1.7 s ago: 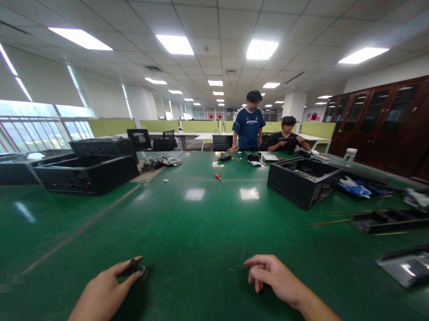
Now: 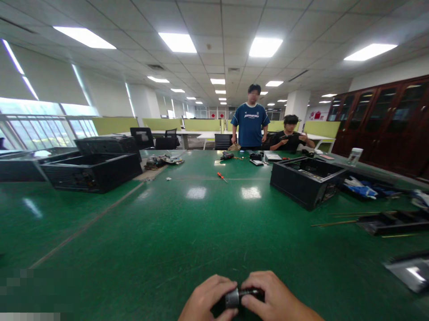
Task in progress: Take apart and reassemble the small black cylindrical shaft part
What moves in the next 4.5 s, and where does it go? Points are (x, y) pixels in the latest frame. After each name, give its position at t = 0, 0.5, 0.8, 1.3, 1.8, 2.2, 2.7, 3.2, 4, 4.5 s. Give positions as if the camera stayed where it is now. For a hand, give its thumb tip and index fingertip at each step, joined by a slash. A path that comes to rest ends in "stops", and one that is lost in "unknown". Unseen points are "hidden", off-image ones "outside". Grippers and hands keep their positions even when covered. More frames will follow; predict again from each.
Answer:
black shaft part with metal cylindrical base: (234, 297) (230, 295) (228, 292) (227, 291) (226, 289) (225, 289) (223, 286) (183, 255) (161, 269) (161, 269)
small black coil spring: (245, 293) (243, 291) (241, 289) (243, 287) (255, 283) (258, 282) hidden hidden hidden hidden
left hand: (231, 310)/(240, 288) (228, 306)/(237, 286) (227, 302)/(235, 283) (226, 301)/(232, 281) (225, 300)/(232, 280) (226, 300)/(231, 280) (223, 296)/(229, 279) (194, 254)/(193, 245) (172, 262)/(170, 235) outside/(245, 300)
right hand: (243, 303)/(240, 300) (246, 301)/(242, 296) (249, 298)/(245, 293) (250, 295)/(247, 292) (250, 290)/(251, 290) (255, 291)/(253, 289) (264, 284)/(269, 293) (266, 272)/(276, 289) (264, 277)/(273, 288) (233, 308)/outside

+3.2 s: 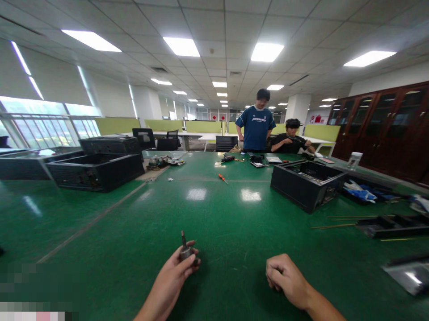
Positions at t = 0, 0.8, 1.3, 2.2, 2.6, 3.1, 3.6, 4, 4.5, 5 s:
black shaft part with metal cylindrical base: (186, 252) (166, 265) (166, 265) (166, 265) (166, 265) (165, 267) (230, 286) (242, 276) stops
small black coil spring: hidden hidden hidden (148, 259) (156, 256) (161, 260) (234, 283) (252, 273) stops
left hand: (196, 253)/(195, 244) (175, 260)/(173, 234) (237, 320)/(246, 296) (161, 259)/(158, 250) (163, 258)/(162, 244) (167, 267)/(169, 259) (228, 296)/(237, 273) (239, 288)/(249, 272) (239, 284)/(248, 269) (237, 284)/(246, 268)
right hand: (266, 271)/(275, 288) (265, 276)/(273, 287) (234, 305)/outside (250, 272)/(238, 278) (249, 277)/(238, 278) (247, 284)/(237, 279) (259, 304)/(250, 270) (253, 298)/(247, 275) (248, 280)/(247, 280) (250, 279)/(249, 278)

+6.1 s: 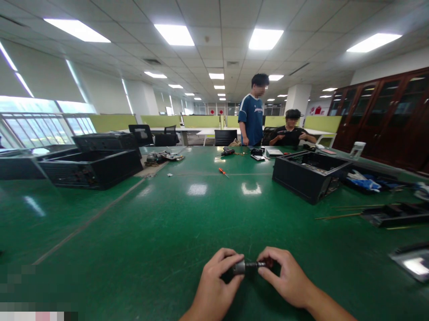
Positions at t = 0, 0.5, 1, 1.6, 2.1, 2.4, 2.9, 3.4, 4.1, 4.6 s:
black shaft part with metal cylindrical base: (241, 267) (240, 267) (240, 266) (227, 251) (165, 268) (157, 269) stops
small black coil spring: (255, 265) (265, 263) (268, 260) (273, 252) (270, 257) (267, 255) (209, 255) (141, 255) (149, 256) (155, 261)
left hand: (239, 274)/(247, 259) (239, 274)/(246, 259) (238, 273)/(245, 258) (232, 256)/(228, 244) (170, 274)/(175, 261) (163, 260)/(157, 231) (263, 292)/(274, 283) (150, 260)/(149, 248) (158, 258)/(153, 241) (162, 276)/(160, 257)
right hand: (260, 270)/(260, 270) (262, 267)/(262, 268) (265, 265)/(265, 265) (269, 256)/(269, 258) (266, 261)/(266, 263) (263, 259)/(261, 261) (261, 285)/(253, 305) (267, 251)/(256, 250) (266, 254)/(256, 253) (265, 258)/(256, 253)

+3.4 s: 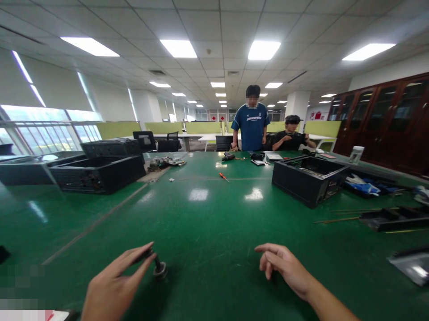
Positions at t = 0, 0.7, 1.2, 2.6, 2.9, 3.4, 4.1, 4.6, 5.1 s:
black shaft part with metal cylindrical base: (160, 267) (160, 267) (159, 270) (236, 291) (237, 292) (236, 291) (235, 289) (234, 286) (233, 286)
small black coil spring: (143, 256) (151, 257) (157, 263) (249, 287) (250, 289) (250, 288) (247, 286) (249, 283) (258, 280)
left hand: (152, 260)/(151, 249) (159, 259)/(155, 243) (163, 277)/(162, 259) (237, 306)/(244, 283) (236, 306)/(244, 282) (235, 305)/(242, 281) (235, 303)/(241, 279) (233, 298)/(239, 276) (232, 296)/(238, 276)
right hand: (264, 252)/(254, 253) (263, 256)/(254, 255) (262, 259)/(254, 256) (253, 300)/(247, 291) (249, 296)/(248, 295) (251, 297)/(251, 293) (250, 289)/(253, 293) (255, 290)/(255, 286) (258, 286)/(258, 284)

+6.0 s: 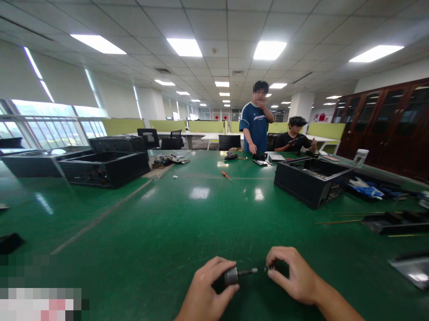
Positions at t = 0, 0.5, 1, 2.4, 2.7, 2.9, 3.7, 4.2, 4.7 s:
black shaft part with metal cylindrical base: (234, 276) (204, 246) hidden (158, 260) (158, 260) (158, 260) (192, 263) (237, 286) (238, 288)
small black coil spring: (270, 267) (281, 252) (274, 259) (154, 237) (154, 239) (156, 246) (195, 261) (249, 285) (250, 287)
left hand: (232, 286)/(239, 268) (208, 248)/(209, 241) unknown
right hand: (271, 272)/(271, 272) (277, 249)/(289, 268) (272, 258)/(277, 267) (251, 272)/(243, 274) (251, 273)/(243, 275) (250, 276)/(243, 275) (252, 282)/(246, 264) (258, 305)/(247, 266) (249, 297)/(245, 291)

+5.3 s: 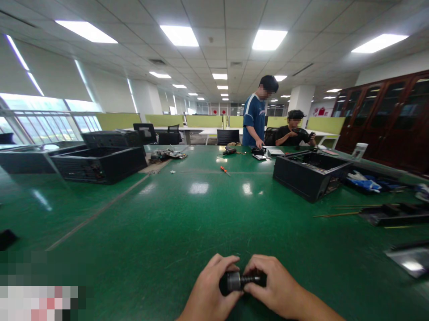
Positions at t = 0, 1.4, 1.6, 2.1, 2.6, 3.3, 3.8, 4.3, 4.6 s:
black shaft part with metal cylindrical base: (235, 281) (231, 274) (230, 274) (227, 270) (182, 234) (170, 244) (161, 252) stops
small black coil spring: (249, 279) (255, 271) (256, 271) (259, 267) (265, 240) (256, 258) (204, 244) (156, 232) (156, 233)
left hand: (233, 292)/(241, 261) (229, 286)/(236, 259) (228, 285)/(236, 259) (228, 280)/(233, 256) (191, 235)/(190, 230) (194, 247)/(191, 226) (221, 270)/(233, 262) (164, 232)/(163, 226) (164, 234)/(163, 226)
right hand: (250, 289)/(246, 283) (255, 280)/(253, 276) (257, 279)/(253, 275) (259, 274)/(256, 270) (264, 238)/(262, 243) (255, 261)/(251, 263) (245, 287)/(238, 282) (252, 265)/(247, 260) (252, 268)/(246, 261)

